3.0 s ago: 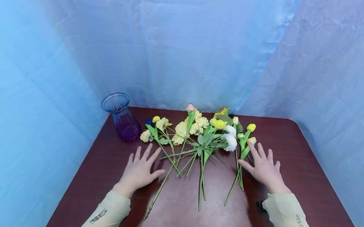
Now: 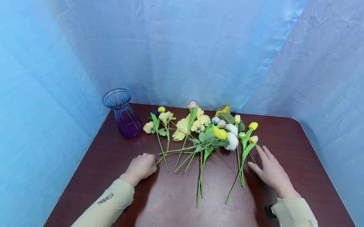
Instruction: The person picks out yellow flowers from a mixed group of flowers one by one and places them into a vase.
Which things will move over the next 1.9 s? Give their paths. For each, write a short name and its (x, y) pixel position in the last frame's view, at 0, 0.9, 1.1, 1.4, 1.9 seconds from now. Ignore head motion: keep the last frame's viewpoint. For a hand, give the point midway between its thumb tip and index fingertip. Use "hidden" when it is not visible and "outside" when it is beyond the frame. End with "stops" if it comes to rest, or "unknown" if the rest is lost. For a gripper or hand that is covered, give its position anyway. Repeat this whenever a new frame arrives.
left hand: (153, 165) (166, 165) stops
right hand: (252, 154) (195, 155) (187, 154) (189, 150) (195, 146)

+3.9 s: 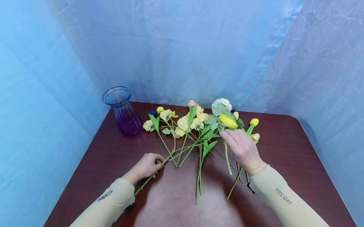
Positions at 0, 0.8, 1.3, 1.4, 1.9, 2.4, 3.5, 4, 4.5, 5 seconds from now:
white flower stem with leaves: (221, 124) (201, 117) (231, 107) (244, 108) (277, 123) (281, 131) (286, 136) stops
pale blue tulip: (202, 136) (202, 136) (202, 136) (202, 136) (202, 136) (202, 136) (202, 136) (202, 136) (202, 136) (205, 127)
pink tulip: (207, 137) (207, 137) (207, 137) (207, 137) (207, 137) (207, 137) (207, 137) (207, 137) (207, 137) (211, 130)
right hand: (223, 135) (213, 131) (240, 126) (254, 125) (284, 134) (287, 150) (262, 134) (209, 134) unknown

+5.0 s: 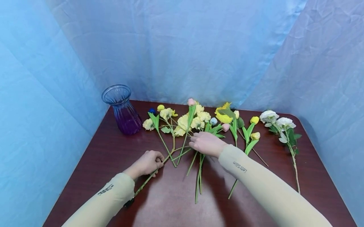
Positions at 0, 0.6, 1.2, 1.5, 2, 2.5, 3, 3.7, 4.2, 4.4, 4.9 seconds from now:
dark blue tulip: (159, 133) (159, 133) (160, 133) (159, 132) (177, 110) (202, 103) (254, 95) (281, 132) stops
right hand: (197, 145) (201, 146) (175, 156) (179, 153) (187, 141) (205, 139) (244, 142) (278, 163) (243, 142) (213, 142) (187, 142)

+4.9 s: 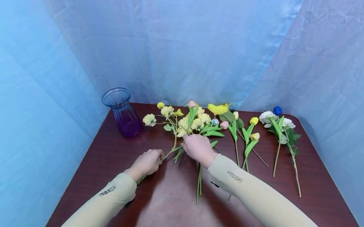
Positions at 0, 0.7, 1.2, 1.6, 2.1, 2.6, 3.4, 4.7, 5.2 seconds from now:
pale blue tulip: (204, 132) (202, 132) (205, 128) (206, 116) (206, 102) (223, 112) (222, 133) (255, 115) (289, 140)
pink tulip: (207, 134) (207, 133) (210, 129) (209, 119) (205, 108) (222, 117) (218, 133) stops
right hand: (186, 145) (187, 147) (193, 139) (198, 129) (205, 121) (225, 126) (232, 153) (258, 141) (289, 164)

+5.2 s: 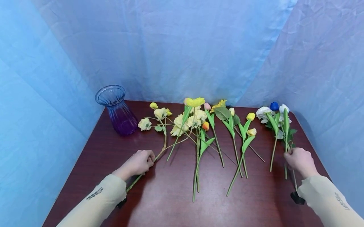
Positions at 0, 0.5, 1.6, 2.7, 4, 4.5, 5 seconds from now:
pink tulip: (214, 129) (214, 129) (215, 131) (257, 122) (267, 133) stops

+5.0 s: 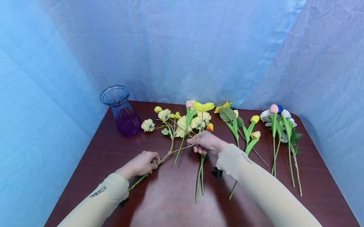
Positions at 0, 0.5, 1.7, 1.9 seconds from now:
pink tulip: (187, 126) (187, 126) (195, 119) (204, 115)
right hand: (190, 143) (184, 144) (192, 136) (205, 130)

